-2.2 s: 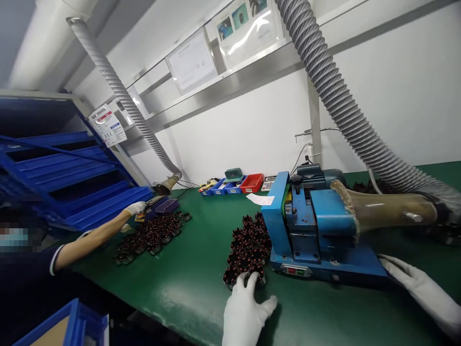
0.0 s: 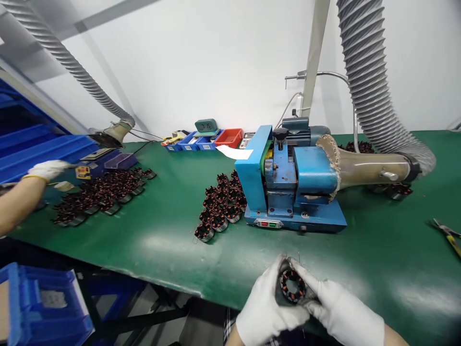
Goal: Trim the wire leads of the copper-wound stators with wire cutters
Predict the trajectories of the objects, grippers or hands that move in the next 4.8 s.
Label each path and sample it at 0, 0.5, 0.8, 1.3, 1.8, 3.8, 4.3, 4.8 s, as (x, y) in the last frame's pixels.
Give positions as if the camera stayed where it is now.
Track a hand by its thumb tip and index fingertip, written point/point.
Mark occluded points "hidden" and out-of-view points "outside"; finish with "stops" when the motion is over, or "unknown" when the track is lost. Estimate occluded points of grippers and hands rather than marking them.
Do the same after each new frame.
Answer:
copper-wound stator: (292, 285) (303, 292) (303, 291) (311, 296) (314, 292) (310, 296) (311, 307) (317, 295)
left hand: (296, 315)/(285, 257) (323, 335)/(296, 247) (308, 304)/(313, 271) (300, 300)/(310, 293) (304, 295)/(312, 294) unknown
right hand: (312, 303)/(291, 262) (316, 305)/(289, 268) (315, 297)/(301, 290) (313, 284)/(319, 299) (327, 287)/(320, 291) (335, 294)/(324, 298) (333, 291)/(327, 303) (325, 281)/(325, 294)

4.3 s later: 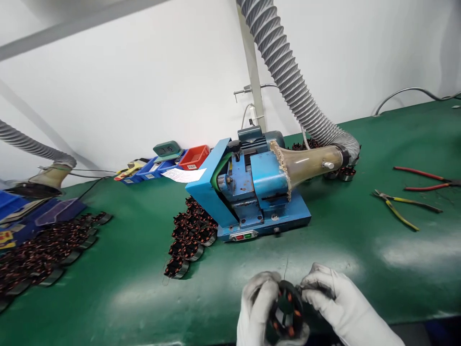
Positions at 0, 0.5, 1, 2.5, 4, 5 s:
copper-wound stator: (287, 311) (296, 295) (289, 296) (305, 300) hidden (327, 190)
yellow-handled wire cutters: (395, 205) (395, 205) (395, 205) (331, 317) (417, 206) (406, 210)
left hand: (291, 318)/(281, 286) (283, 301)/(292, 278) (290, 312)/(294, 277) (298, 287)/(307, 290) unknown
right hand: (303, 288)/(301, 301) (300, 277)/(303, 290) unknown

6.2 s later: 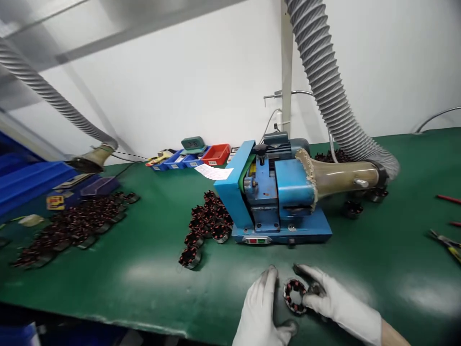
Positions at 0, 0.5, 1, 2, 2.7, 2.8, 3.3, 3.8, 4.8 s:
copper-wound stator: (295, 296) (298, 300) (299, 302) (309, 303) (311, 305) (313, 305) (314, 307) (294, 302) (298, 305)
left hand: (279, 323)/(277, 274) (303, 321)/(293, 281) (302, 313)/(298, 280) (311, 310)/(315, 294) (312, 301)/(322, 305) (311, 300)/(322, 304) (310, 303)/(322, 305) (311, 322)/(306, 273) (321, 345)/(324, 331)
right hand: (303, 295)/(292, 266) (312, 268)/(314, 269) (317, 314)/(308, 317) (317, 298)/(313, 310) (338, 282)/(335, 283) (332, 294)/(326, 290) (344, 300)/(331, 292) (321, 298)/(315, 300) (336, 295)/(325, 300)

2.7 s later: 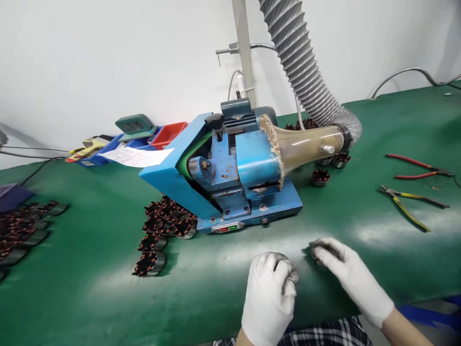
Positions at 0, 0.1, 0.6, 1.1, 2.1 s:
copper-wound stator: (287, 274) (288, 273) (290, 275) (273, 275) (275, 280)
left hand: (286, 276)/(296, 278) (285, 276)/(295, 276) (284, 279)/(296, 278) (286, 295)/(279, 251) (294, 321)/(296, 307)
right hand: (309, 253)/(307, 254) (304, 264)/(299, 261) (314, 269)/(303, 264) (294, 270)/(289, 273) (307, 272)/(296, 278)

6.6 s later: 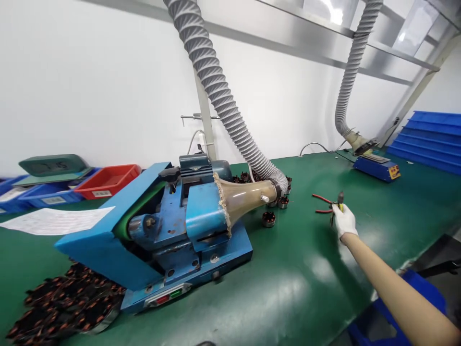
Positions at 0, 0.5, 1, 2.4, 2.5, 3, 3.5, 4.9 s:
copper-wound stator: (29, 327) (29, 327) (29, 327) (29, 327) (29, 327) outside (227, 344) outside
yellow-handled wire cutters: (341, 205) (333, 244) stops
right hand: (331, 203)/(330, 205) (334, 242)/(327, 227) (295, 260)/(290, 251) unknown

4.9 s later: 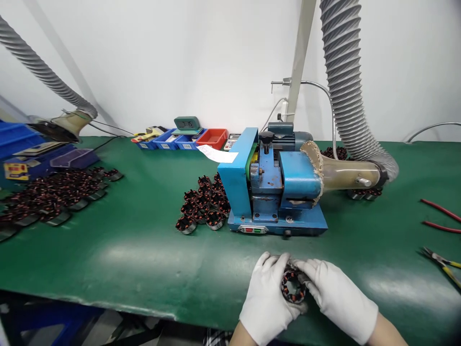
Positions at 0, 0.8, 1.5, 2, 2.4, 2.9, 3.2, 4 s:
copper-wound stator: (293, 285) (312, 296) (309, 288) (308, 285) (308, 284) (292, 286) (295, 291) (312, 309)
left hand: (299, 302)/(291, 256) (334, 328)/(312, 255) (298, 300)/(309, 285) (300, 290)/(311, 288) (301, 288)/(312, 289) (294, 295)/(292, 257) (304, 301)/(294, 269) (317, 314)/(308, 273)
right hand: (306, 278)/(291, 268) (317, 311)/(292, 274) (308, 281)/(315, 294) (322, 285)/(313, 288) (335, 282)/(325, 273) (315, 280)/(304, 278) (327, 287)/(311, 289) (330, 293)/(324, 301)

